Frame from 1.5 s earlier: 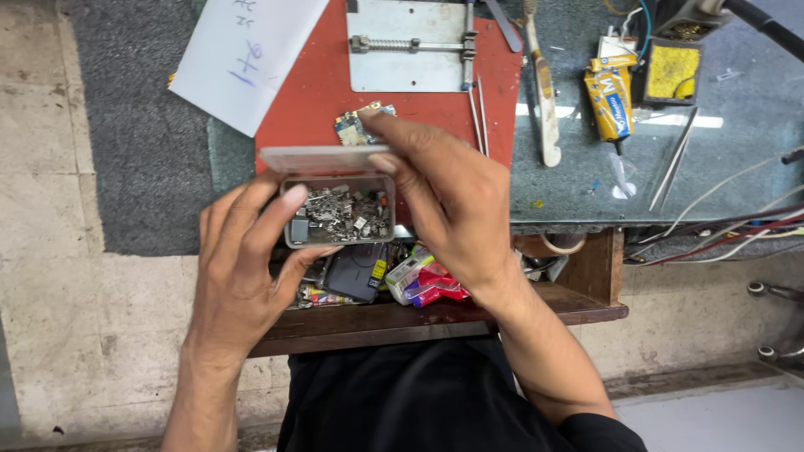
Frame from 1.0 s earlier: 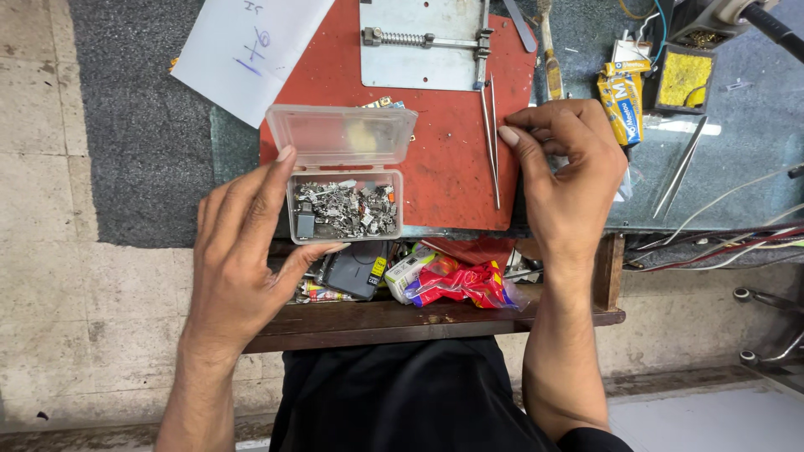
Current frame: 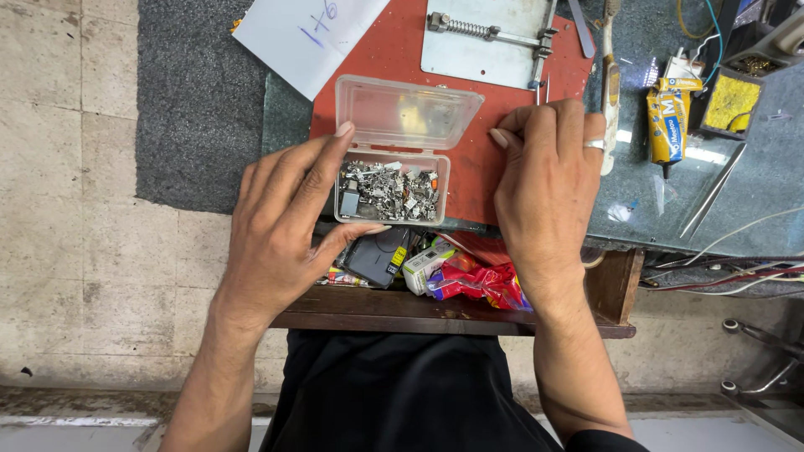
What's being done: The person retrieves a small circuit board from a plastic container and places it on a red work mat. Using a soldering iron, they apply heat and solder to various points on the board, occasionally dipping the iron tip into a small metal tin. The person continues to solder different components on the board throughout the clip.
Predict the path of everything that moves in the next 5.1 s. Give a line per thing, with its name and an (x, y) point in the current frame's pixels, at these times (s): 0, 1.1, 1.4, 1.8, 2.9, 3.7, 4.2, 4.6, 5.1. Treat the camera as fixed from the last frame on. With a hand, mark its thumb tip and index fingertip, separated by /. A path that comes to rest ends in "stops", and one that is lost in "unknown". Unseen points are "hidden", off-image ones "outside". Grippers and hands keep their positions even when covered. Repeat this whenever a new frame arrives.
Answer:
clear plastic parts box with hinged lid: (391, 183) (394, 184) (394, 182) (389, 180) (253, 290) (301, 284) (335, 272) stops
small blue circuit board: (427, 112) (427, 112) (427, 112) (427, 112) (427, 112) (427, 112) (427, 112) (430, 118) (435, 127)
left hand: (382, 235)/(348, 140) (381, 235)/(340, 135) (377, 233)/(295, 129) (375, 239)/(369, 164) (228, 341)/(224, 279) (253, 305)/(264, 303) (397, 206)/(393, 151) (443, 150)/(443, 81) (439, 160)/(442, 85)
right hand: (503, 132)/(512, 137) (432, 161)/(441, 163) (479, 162)/(501, 130) (398, 243)/(417, 182) (339, 305)/(300, 296) (321, 327)/(302, 304) (542, 197)/(570, 187) (616, 170)/(644, 178) outside

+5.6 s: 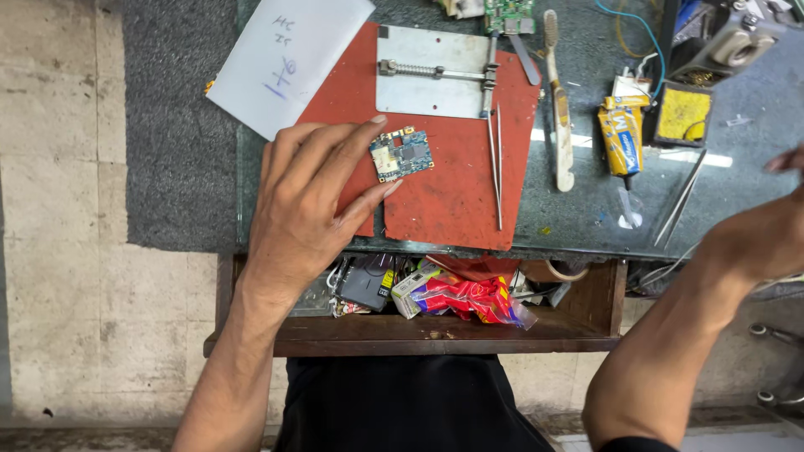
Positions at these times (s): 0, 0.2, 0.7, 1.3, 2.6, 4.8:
black soldering iron: (678, 201) (618, 252) (512, 227) (488, 216) (491, 255) hidden
left hand: (394, 194)/(381, 126) (394, 194)/(381, 126) (389, 191)/(383, 123) (389, 189)/(383, 123) (388, 179)/(389, 119) (395, 168)/(389, 107)

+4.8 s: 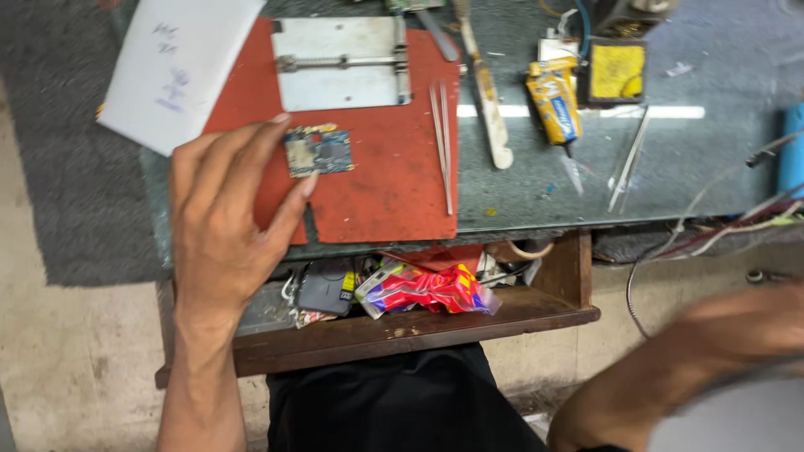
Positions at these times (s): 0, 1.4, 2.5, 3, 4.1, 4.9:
black soldering iron: hidden (486, 246) (489, 252) (488, 236) (494, 230) (490, 223)
left hand: (310, 180)/(281, 119) (315, 192)/(285, 130) stops
right hand: (694, 189)/(776, 186) (435, 199)/(437, 158) (420, 207)/(420, 194) (430, 192)/(434, 181) (441, 171)/(445, 159) (437, 165)/(442, 153)

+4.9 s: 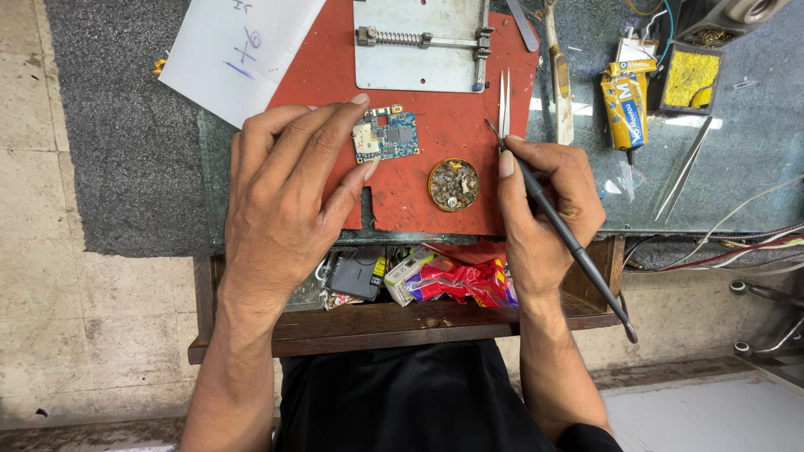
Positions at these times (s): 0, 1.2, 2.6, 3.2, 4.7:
black soldering iron: (557, 225) (557, 248) (548, 236) (538, 196) (485, 245)
small round metal tin: (452, 183) (452, 183) (452, 183) (488, 137) (473, 138)
right hand: (506, 158)/(513, 146) (493, 194)/(493, 182) (502, 182)/(503, 151) (473, 170)/(517, 116) (453, 210)/(464, 195)

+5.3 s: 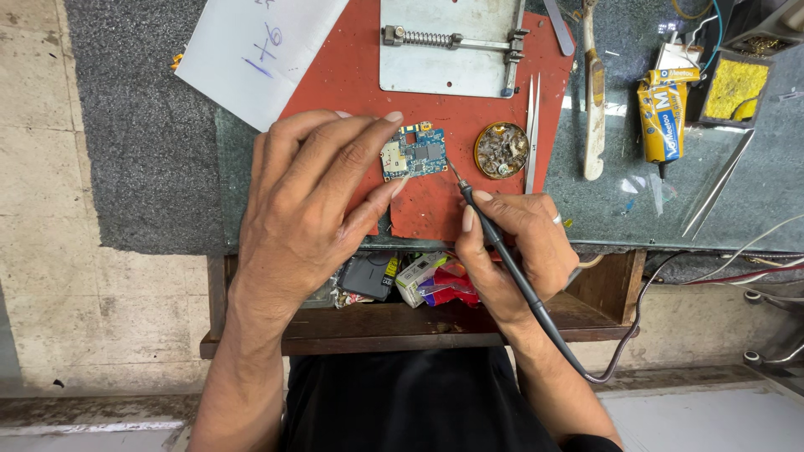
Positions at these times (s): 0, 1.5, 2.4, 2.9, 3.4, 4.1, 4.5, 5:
small blue circuit board: (413, 151) (398, 160) (400, 155) stops
black soldering iron: (505, 255) (493, 279) (477, 275) stops
left hand: (402, 192)/(393, 125) (368, 167)/(400, 119) (399, 180)/(394, 131) stops
right hand: (468, 205)/(485, 200) (457, 238)/(467, 229) (438, 236)/(452, 226) stops

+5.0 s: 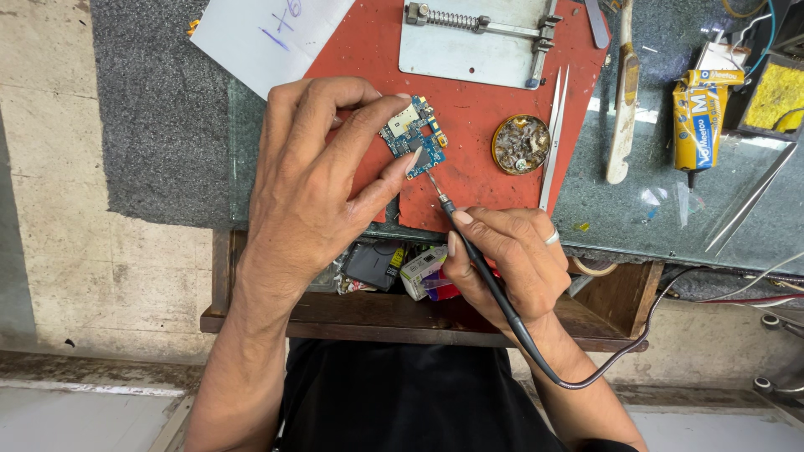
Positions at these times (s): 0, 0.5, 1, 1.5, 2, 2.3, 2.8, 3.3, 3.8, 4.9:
left hand: (414, 167)/(402, 110) (414, 169)/(403, 108) (413, 167)/(401, 109) (414, 165)/(402, 109) (414, 166)/(403, 108) (412, 166)/(402, 111) (406, 178)/(411, 141) (410, 183)/(414, 141) (409, 182)/(407, 126) (406, 177)/(404, 121)

